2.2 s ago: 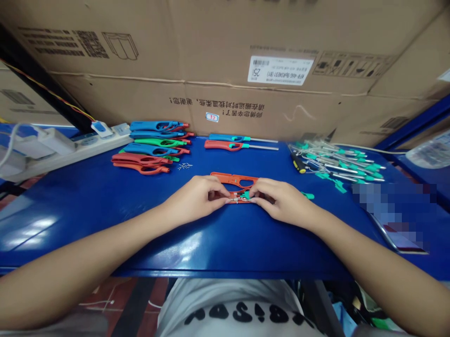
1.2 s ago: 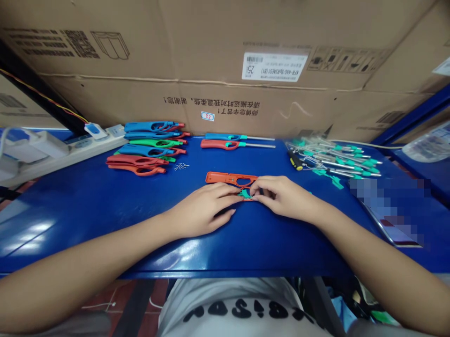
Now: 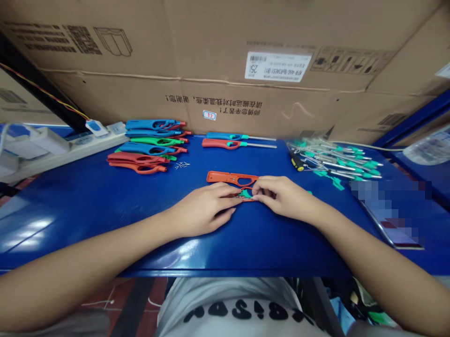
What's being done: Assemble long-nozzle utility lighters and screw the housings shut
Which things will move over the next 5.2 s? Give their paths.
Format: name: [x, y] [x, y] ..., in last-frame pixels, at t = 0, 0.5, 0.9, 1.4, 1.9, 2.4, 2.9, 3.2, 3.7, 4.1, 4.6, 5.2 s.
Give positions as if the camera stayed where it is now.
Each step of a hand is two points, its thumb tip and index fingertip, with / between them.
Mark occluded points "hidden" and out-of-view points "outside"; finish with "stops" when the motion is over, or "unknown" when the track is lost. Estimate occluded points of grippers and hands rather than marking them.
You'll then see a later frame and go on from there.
orange housing cover half: [233, 179] [233, 179] [233, 179] [233, 178] [237, 171] [238, 183] [237, 193] stops
left hand: [233, 211]/[249, 203] [234, 211]/[249, 202] [231, 205]/[243, 202] [212, 181]/[224, 178] [218, 176]/[222, 175] [227, 193]/[232, 180] [223, 202]/[225, 194] [221, 202]/[224, 195] [220, 202]/[224, 194] [230, 196]/[227, 195] [233, 199]/[227, 198] [232, 204]/[235, 190]
right hand: [255, 195]/[256, 200] [254, 196]/[256, 199] [258, 190]/[254, 193] [269, 180]/[252, 178] [261, 184]/[251, 168] [254, 190]/[252, 177] [252, 201]/[249, 189] [251, 202]/[248, 190] [254, 202]/[248, 189] [255, 194]/[259, 194] [249, 200]/[253, 194] [258, 185]/[264, 196]

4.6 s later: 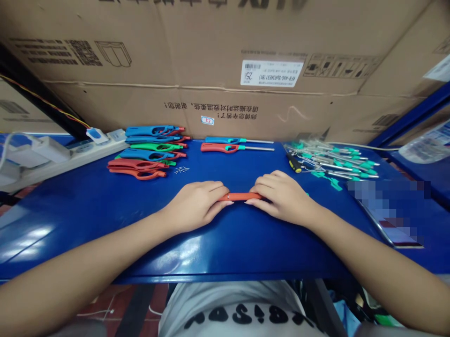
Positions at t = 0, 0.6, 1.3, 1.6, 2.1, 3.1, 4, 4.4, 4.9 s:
orange lighter body with metal nozzle: [240, 198] [240, 200] [240, 199] [238, 191] [239, 197] [231, 182] [237, 194] [236, 198] [236, 198]
orange housing cover half: [238, 196] [238, 198] [239, 197] [236, 189] [238, 195] [229, 182] [235, 193] [234, 197] [233, 197]
green nozzle collar: hidden hidden [307, 186] hidden hidden [281, 171] [256, 190] [254, 197] [255, 196]
left hand: [232, 202]/[226, 201] [231, 207]/[234, 193] [233, 207]/[234, 197] [228, 201]/[231, 190] [232, 205]/[235, 197] [224, 190]/[224, 184] [231, 201]/[234, 195] [232, 203]/[225, 212] [229, 206]/[232, 195]
right hand: [248, 203]/[252, 197] [256, 187]/[263, 198] [248, 202]/[249, 199] [256, 192]/[255, 189] [251, 197]/[250, 193] [279, 174]/[276, 167] [257, 195]/[251, 190] [256, 198]/[254, 198] [253, 200]/[256, 198]

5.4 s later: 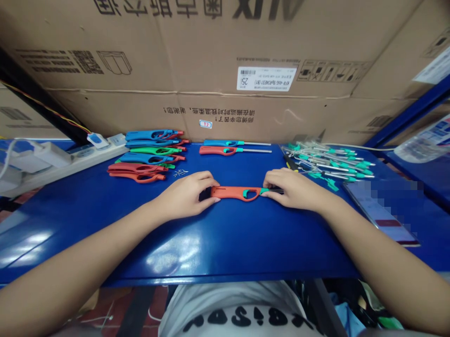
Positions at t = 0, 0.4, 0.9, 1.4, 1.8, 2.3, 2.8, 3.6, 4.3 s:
orange lighter body with metal nozzle: [241, 194] [241, 194] [242, 193] [243, 193] [246, 197] [246, 203] [241, 205] stops
orange housing cover half: [237, 193] [237, 194] [238, 193] [239, 193] [241, 197] [242, 204] [238, 204] stops
black and yellow screwdriver: [290, 164] [290, 164] [291, 163] [292, 162] [297, 148] [207, 155] [192, 157] [194, 157] [196, 157]
left hand: [217, 199]/[220, 191] [218, 201]/[219, 193] [221, 201]/[224, 187] [216, 200]/[226, 190] [220, 208]/[228, 198] [223, 214]/[229, 204] stops
right hand: [263, 194]/[268, 192] [262, 192]/[268, 192] [272, 176]/[272, 171] [288, 168]/[292, 166] [305, 137]/[302, 144] [217, 145]/[226, 145] [201, 156]/[209, 152] [204, 156]/[210, 151] [206, 154]/[212, 151]

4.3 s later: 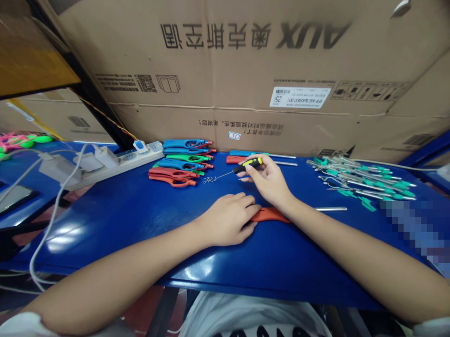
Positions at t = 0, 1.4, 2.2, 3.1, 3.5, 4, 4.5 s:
orange lighter body with metal nozzle: [273, 215] [292, 215] [288, 215] [280, 216] [282, 216] [280, 216] [276, 217]
orange housing cover half: [269, 214] [287, 214] [285, 215] [278, 215] [280, 216] [278, 216] [274, 216]
black and yellow screwdriver: [244, 167] [290, 183] [303, 181] [308, 189] [309, 187] [303, 186] [296, 190]
left hand: [255, 224]/[259, 214] [262, 207]/[267, 205] [260, 210]/[259, 209] [258, 213]/[255, 214] [266, 220]/[264, 219] [262, 228]/[269, 213] [264, 230]/[265, 222]
right hand: [245, 164]/[248, 161] [296, 167]/[295, 176] [310, 167]/[310, 169] [287, 197]/[307, 173] [290, 199]/[306, 160] [285, 197]/[302, 160] [281, 205]/[290, 164]

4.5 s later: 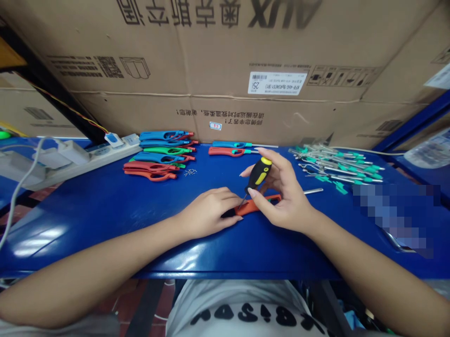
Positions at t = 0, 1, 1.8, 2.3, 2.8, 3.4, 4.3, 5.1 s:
black and yellow screwdriver: [257, 177] [248, 173] [242, 177] [255, 176] [252, 174] [249, 182] [248, 177] [254, 179]
right hand: [251, 193]/[256, 152] [240, 189]/[243, 150] [245, 180]/[228, 155] [243, 180]/[237, 160] [256, 168]/[241, 150] [255, 177]/[237, 163] [249, 174]/[235, 155] [243, 182]/[234, 165]

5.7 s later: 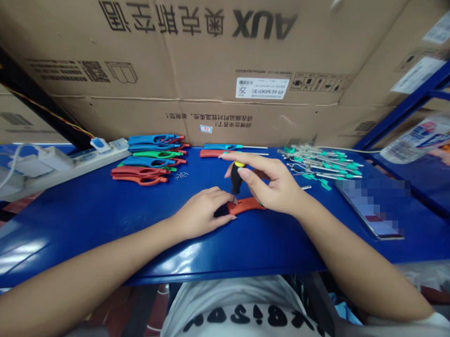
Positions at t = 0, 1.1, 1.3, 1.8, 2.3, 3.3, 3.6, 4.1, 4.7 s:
right hand: [240, 172]/[223, 161] [240, 174]/[223, 161] [235, 177]/[221, 159] [240, 176]/[223, 165] [231, 183]/[221, 163] [231, 182]/[221, 166] [235, 179]/[224, 167] [241, 176]/[220, 161] [235, 188]/[219, 168]

